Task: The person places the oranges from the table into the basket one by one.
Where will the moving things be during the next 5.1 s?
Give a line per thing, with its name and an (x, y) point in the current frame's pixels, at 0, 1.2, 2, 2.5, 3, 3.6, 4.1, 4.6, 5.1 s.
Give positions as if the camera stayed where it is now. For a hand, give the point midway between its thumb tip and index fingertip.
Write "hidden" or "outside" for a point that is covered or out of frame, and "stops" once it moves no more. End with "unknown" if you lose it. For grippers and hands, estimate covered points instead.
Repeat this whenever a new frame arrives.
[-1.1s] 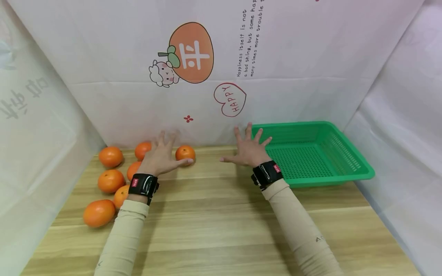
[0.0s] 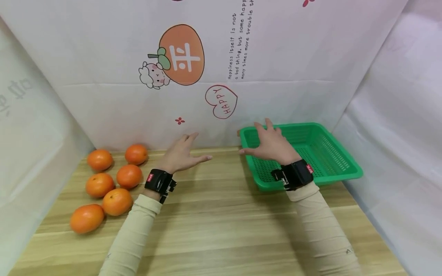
green plastic basket: (300, 156) (300, 156) (300, 156) (300, 156) (295, 156) (296, 155) (293, 155) (287, 155) (280, 156)
left hand: (208, 144) (238, 149) (248, 148) (255, 151) (261, 152) (259, 151) (256, 152) (248, 152) (241, 151)
right hand: (253, 136) (322, 143) (340, 147) (343, 155) (338, 154) (338, 154) (336, 156) (329, 157) (323, 157)

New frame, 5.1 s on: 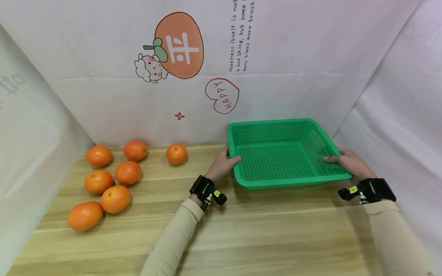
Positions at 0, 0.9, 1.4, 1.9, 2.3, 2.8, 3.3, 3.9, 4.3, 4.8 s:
green plastic basket: (285, 154) (272, 156) (262, 157) (251, 158) (243, 158) (235, 159) (226, 159) (216, 160) stops
left hand: (243, 148) (229, 153) (219, 155) (209, 157) (201, 157) (194, 158) (185, 159) (175, 160) stops
right hand: (330, 153) (318, 153) (307, 156) (297, 156) (289, 155) (282, 156) (274, 156) (264, 157) stops

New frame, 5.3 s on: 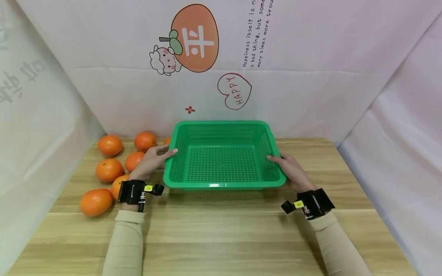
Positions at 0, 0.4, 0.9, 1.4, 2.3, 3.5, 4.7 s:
round orange: (124, 188) (124, 188) (124, 188) (124, 188) (124, 188) (130, 186) (135, 184)
left hand: (178, 148) (168, 141) (159, 137) (149, 156) (141, 182) (147, 188) (152, 185)

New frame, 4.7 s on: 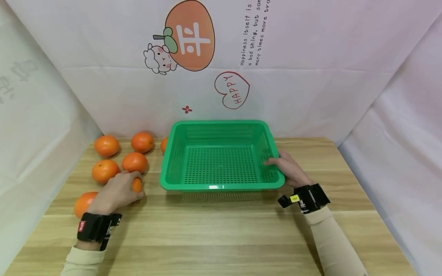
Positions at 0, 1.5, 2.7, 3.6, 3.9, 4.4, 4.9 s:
round orange: (130, 186) (146, 172) (156, 164) (180, 148) (192, 146) (204, 146) (215, 144)
left hand: (147, 187) (163, 173) (171, 165) (194, 151) (206, 150) (218, 153) (228, 150)

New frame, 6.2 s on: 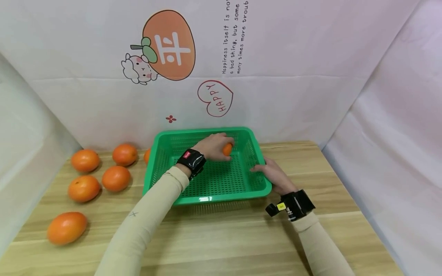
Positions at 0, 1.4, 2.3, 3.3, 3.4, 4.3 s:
round orange: (224, 149) (233, 156) (235, 156) (232, 153) stops
left hand: (237, 154) (245, 160) (248, 159) (248, 152) (248, 152) (244, 149)

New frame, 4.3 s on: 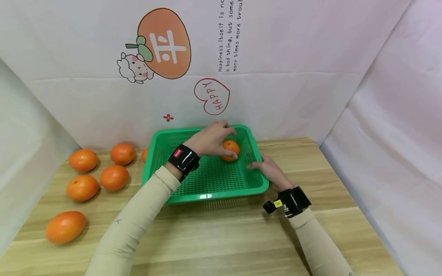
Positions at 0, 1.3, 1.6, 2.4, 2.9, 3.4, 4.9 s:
left hand: (241, 147) (212, 164) (202, 171) (144, 182) (106, 193) (84, 205) unknown

